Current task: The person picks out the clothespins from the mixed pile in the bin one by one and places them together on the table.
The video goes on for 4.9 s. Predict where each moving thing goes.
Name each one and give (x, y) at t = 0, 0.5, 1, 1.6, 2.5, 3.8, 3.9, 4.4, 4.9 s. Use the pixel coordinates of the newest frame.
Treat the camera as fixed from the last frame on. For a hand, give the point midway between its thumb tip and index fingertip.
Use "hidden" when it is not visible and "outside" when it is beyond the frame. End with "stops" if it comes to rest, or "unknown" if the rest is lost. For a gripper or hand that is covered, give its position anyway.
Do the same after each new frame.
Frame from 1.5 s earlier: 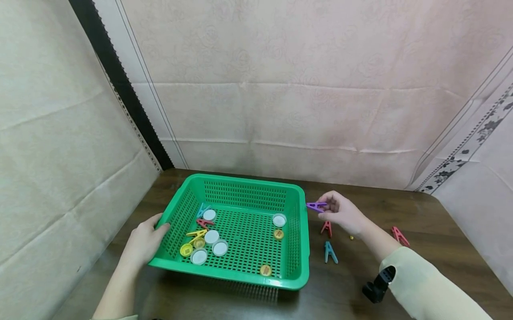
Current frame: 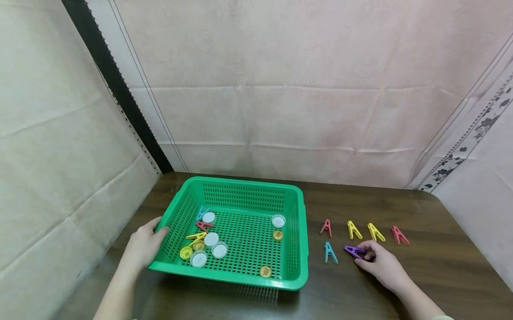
right hand: (354, 254) (357, 259) (354, 261) (353, 259) (351, 229) (280, 188) (276, 187) (271, 179) (248, 185)

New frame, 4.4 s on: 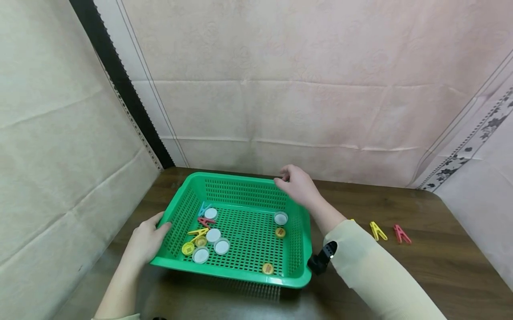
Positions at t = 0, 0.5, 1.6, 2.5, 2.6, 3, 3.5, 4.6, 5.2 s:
red clothespin: (206, 220) (206, 220) (206, 220) (206, 220) (206, 220) (206, 220) (203, 220) (209, 221) (218, 220)
right hand: (275, 176) (251, 182) (223, 192) (210, 205) (209, 207) (206, 209) (204, 215) (211, 218) (220, 217)

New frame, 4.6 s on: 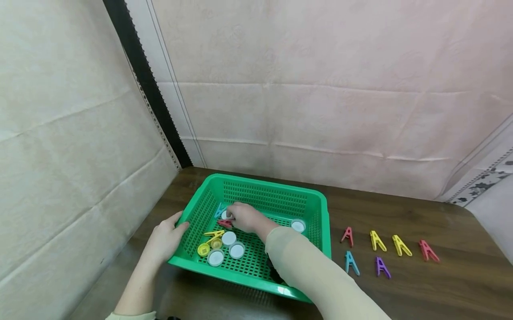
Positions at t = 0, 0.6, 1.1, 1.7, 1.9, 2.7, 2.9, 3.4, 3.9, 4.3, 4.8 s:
red clothespin: (225, 224) (235, 224) (256, 213) (294, 214) (312, 213) (367, 238) (381, 247) (396, 262) (411, 270) (414, 273) (415, 274)
right hand: (227, 221) (237, 221) (258, 210) (297, 212) (317, 212) (372, 236) (386, 248) (402, 263) (416, 274) (420, 279) (420, 278)

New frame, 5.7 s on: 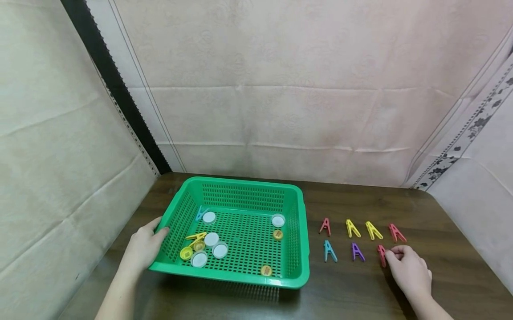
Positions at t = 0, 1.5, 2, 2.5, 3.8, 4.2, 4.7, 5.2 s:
right hand: (388, 251) (306, 196) (280, 188) (269, 189) (239, 188) (234, 188) (224, 193) (207, 207)

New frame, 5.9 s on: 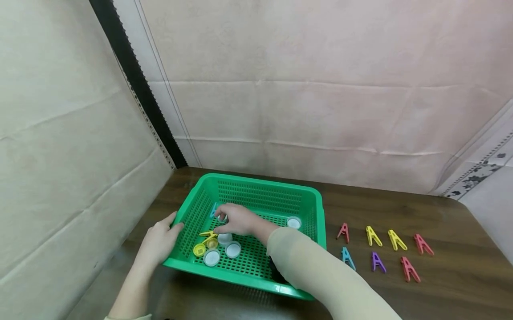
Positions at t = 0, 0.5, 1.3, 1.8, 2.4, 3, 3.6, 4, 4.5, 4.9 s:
yellow clothespin: (209, 236) (209, 236) (209, 236) (208, 234) (209, 234) (214, 224) (222, 220) (233, 214) (251, 209) (261, 209)
right hand: (212, 223) (211, 231) (203, 233) (202, 236) (203, 236) (208, 223) (219, 221) (230, 217) (247, 209) (259, 208)

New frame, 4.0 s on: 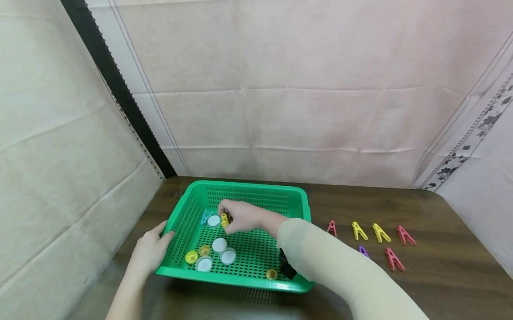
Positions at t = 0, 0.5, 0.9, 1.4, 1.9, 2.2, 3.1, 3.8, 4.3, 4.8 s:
yellow clothespin: (224, 220) (242, 213) (252, 213) (268, 211) (281, 209) (299, 207) (352, 212) (388, 221) (407, 235) (418, 246)
right hand: (221, 223) (237, 213) (249, 212) (265, 212) (277, 211) (295, 209) (349, 212) (383, 220) (402, 234) (413, 245)

